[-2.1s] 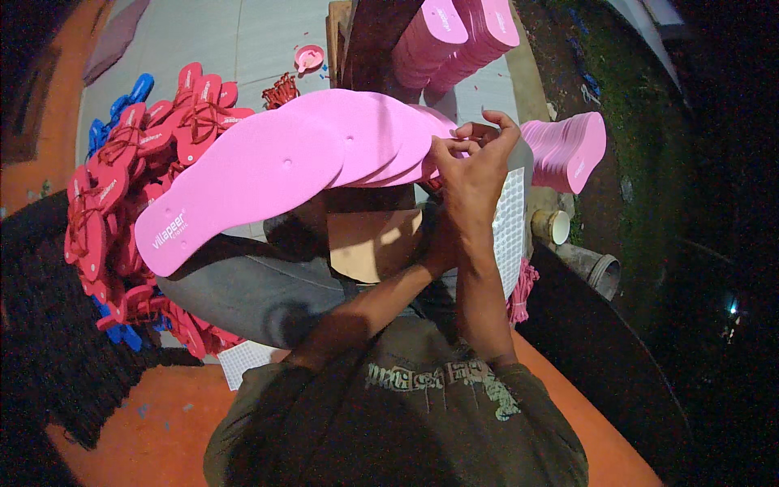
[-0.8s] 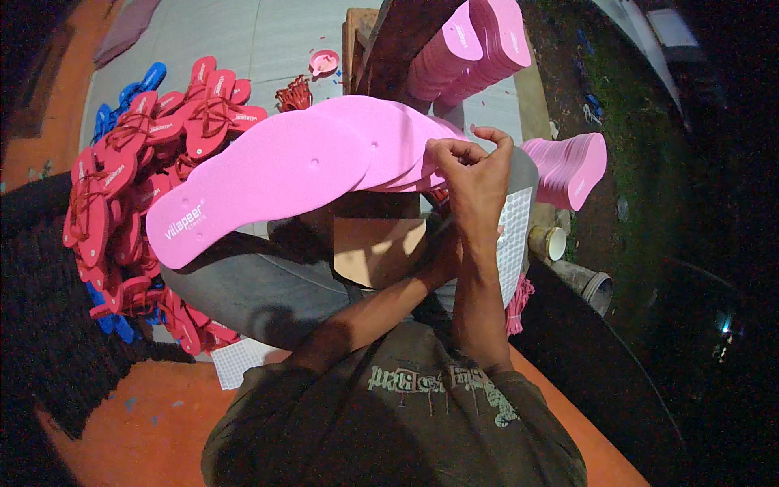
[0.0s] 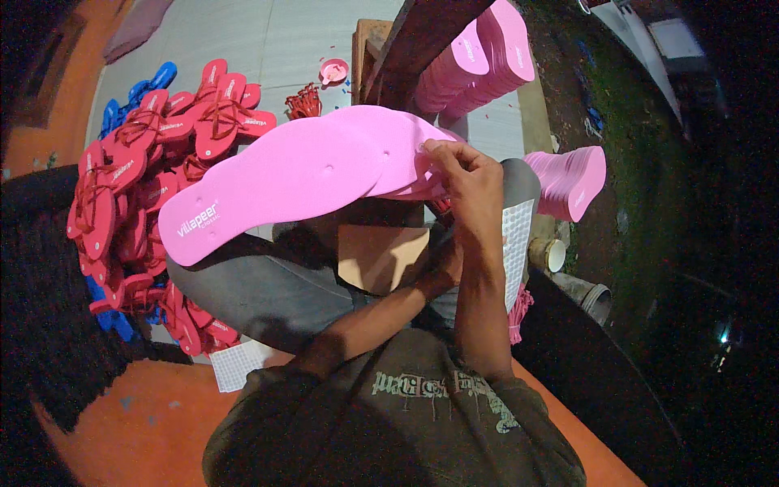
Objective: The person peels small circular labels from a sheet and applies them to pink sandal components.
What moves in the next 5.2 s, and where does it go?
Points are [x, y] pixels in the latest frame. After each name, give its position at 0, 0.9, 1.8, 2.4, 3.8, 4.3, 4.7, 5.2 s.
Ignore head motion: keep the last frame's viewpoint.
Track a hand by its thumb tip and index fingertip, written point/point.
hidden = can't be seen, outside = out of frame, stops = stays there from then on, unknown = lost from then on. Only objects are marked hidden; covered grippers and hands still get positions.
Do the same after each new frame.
sheet of small round labels: [516, 250] [519, 249] [509, 237] [507, 228] [507, 251] [511, 256] [506, 260] [515, 264]
left hand: [480, 248]/[471, 236] [482, 247]/[475, 236] [494, 232]/[487, 211] [491, 233]/[488, 222] [505, 251]/[486, 254] [516, 268]/[490, 264] [477, 290]/[460, 270] [275, 226]/[278, 111]
right hand: [431, 147]/[426, 151] [426, 147]/[438, 145] [529, 238]/[535, 234] [510, 244]/[516, 238] [393, 160]/[395, 166] [369, 156]/[375, 161] [385, 161]/[414, 149] [476, 167]/[476, 170]

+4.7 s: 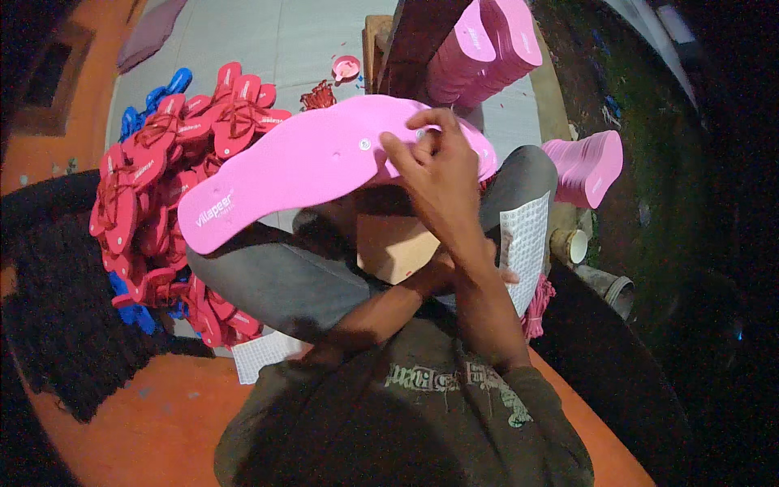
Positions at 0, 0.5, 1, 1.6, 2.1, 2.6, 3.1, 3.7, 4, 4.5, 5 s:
stack of pink sandal soles: [338, 152] [363, 148] [383, 148] [432, 106] [442, 84] [412, 89] [328, 269] [360, 251] [358, 240] [376, 244] [385, 240]
left hand: [496, 281]/[479, 261] [290, 213]/[289, 103] [336, 177]/[340, 93] [353, 180]/[298, 63] [427, 167]/[407, 100] [433, 182]/[419, 132] [287, 305]/[319, 265] [339, 266]/[364, 238] [333, 254]/[359, 232] [254, 275]/[260, 247] [213, 294]/[221, 263]
right hand: [395, 147]/[424, 135] [491, 155]/[492, 159] [501, 150]/[508, 147] [594, 115]/[575, 94] [576, 64]/[590, 37] [453, 190]/[525, 90] [343, 303]/[350, 217] [376, 294]/[357, 205] [375, 271]/[339, 202] [392, 271]/[360, 216] [392, 256]/[360, 215]

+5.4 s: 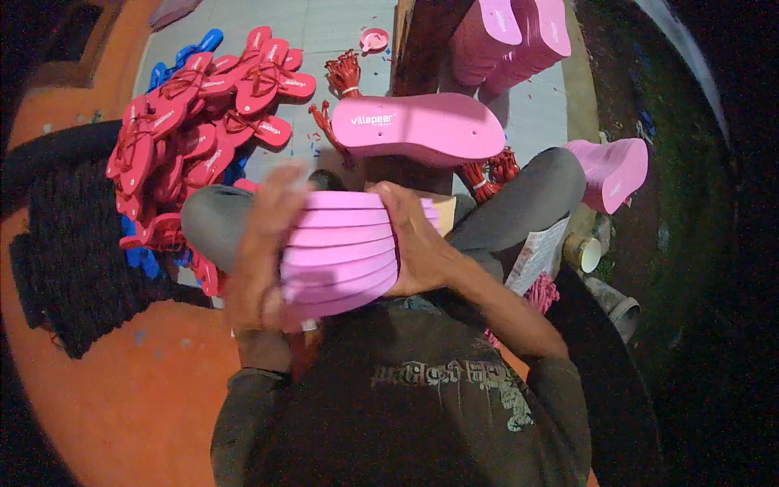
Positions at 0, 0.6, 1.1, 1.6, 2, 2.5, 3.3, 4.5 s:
stack of pink sandal soles: [347, 250] [357, 227] [619, 211] [595, 83] [548, 114] [543, 132] [552, 126] [552, 126]
left hand: [316, 290]/[305, 190] [379, 280]/[353, 163] [193, 235]/[183, 149] [310, 171]/[296, 145] [333, 185]/[311, 161] [357, 186]/[340, 163] [364, 133]/[335, 85] [345, 128]/[346, 140]
right hand: [371, 282]/[384, 188] [367, 257]/[389, 191] [538, 209]/[552, 155] [614, 80]/[605, 73] [559, 103]/[547, 103] [552, 126]/[546, 125] [484, 127]/[499, 110] [476, 143]/[462, 139]

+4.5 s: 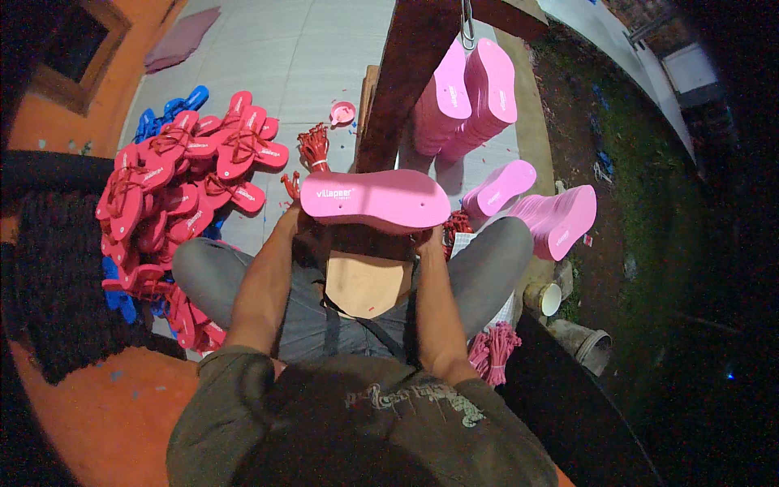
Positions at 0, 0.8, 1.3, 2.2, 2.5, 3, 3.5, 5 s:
sheet of small round labels: [502, 310] [465, 313] [543, 270] [462, 298] [435, 319] [443, 326] stops
left hand: [315, 196]/[316, 207] [235, 136]/[238, 130] [382, 236]/[397, 215] [408, 263]/[401, 238] [357, 219]/[384, 162] [358, 212]/[381, 160] [354, 209]/[376, 157] [340, 212]/[365, 158]
right hand: [434, 208]/[422, 205] [459, 301]/[478, 300] [536, 335]/[546, 327] [487, 310]/[487, 309] [463, 324]/[472, 308] [419, 232]/[415, 194] [414, 223]/[420, 179] [413, 226]/[414, 181]

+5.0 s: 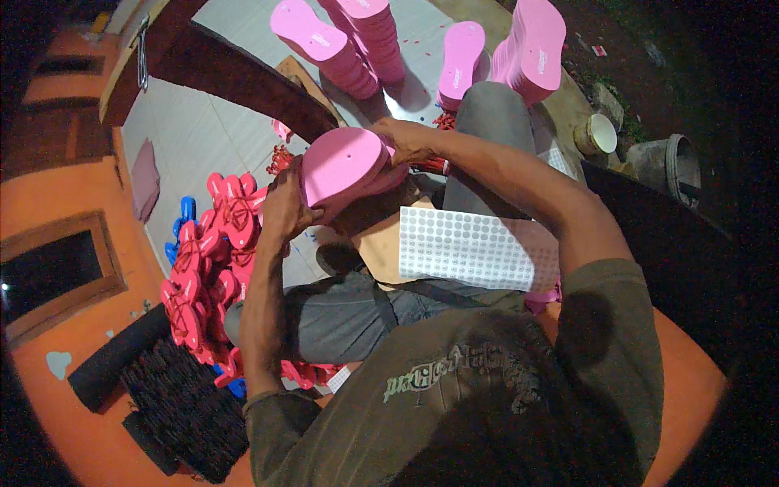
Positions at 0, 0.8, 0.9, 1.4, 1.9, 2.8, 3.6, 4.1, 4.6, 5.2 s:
stack of pink sandal soles: [340, 170] [328, 173] [332, 173] [328, 178] [324, 178] [310, 188] [306, 186] [309, 186] [306, 192] [302, 192]
left hand: [320, 211]/[298, 157] [303, 213]/[282, 161] [305, 213]/[284, 162] [305, 216]/[281, 163] [298, 221]/[266, 176] [283, 239]/[246, 201] [383, 171]/[371, 116] [384, 170]/[374, 137] [375, 173]/[366, 140] [379, 188]/[370, 139]
right hand: [392, 170]/[360, 133] [391, 174]/[365, 136] [391, 174]/[364, 135] [390, 178]/[362, 133] [393, 176]/[365, 131] [394, 176]/[364, 131] [409, 172]/[386, 137] [404, 165]/[383, 151] [408, 155]/[383, 144] [405, 155]/[390, 133]

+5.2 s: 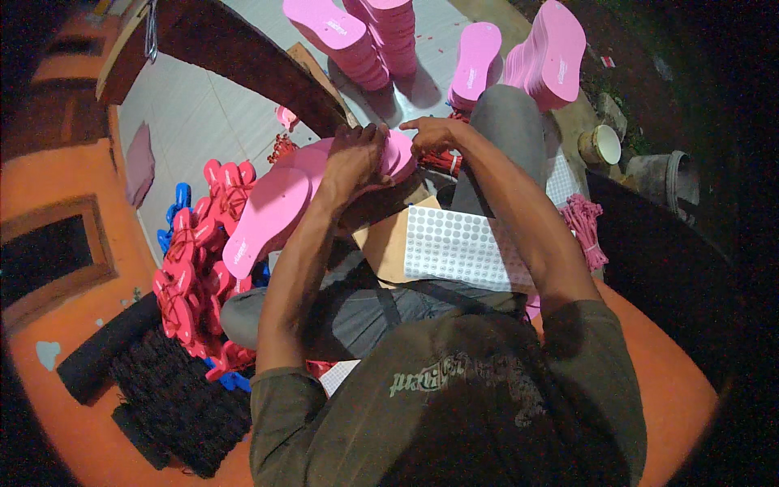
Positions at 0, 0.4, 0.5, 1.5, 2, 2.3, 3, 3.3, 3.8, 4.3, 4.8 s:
sheet of small round labels: [476, 248] [476, 248] [483, 254] [401, 170] [396, 162] [395, 162] [384, 153] [382, 158] [381, 159] [380, 154] [378, 152]
left hand: [387, 185]/[381, 134] [379, 162]/[356, 144] [394, 210]/[372, 190] [427, 185]/[409, 162] [427, 186]/[412, 165] [421, 182]/[412, 160] [411, 171]/[406, 154] [413, 174]/[407, 155] [416, 174]/[409, 159] [407, 166]/[397, 152] [415, 170]/[409, 157]
right hand: [414, 152]/[398, 129] [436, 216]/[430, 181] [448, 248]/[453, 229] [446, 180]/[446, 167] [440, 172]/[443, 155] [436, 172]/[442, 157] [437, 169]/[448, 148] [434, 168]/[449, 139] [433, 168]/[453, 131] [444, 166]/[469, 127] [435, 170]/[481, 121]

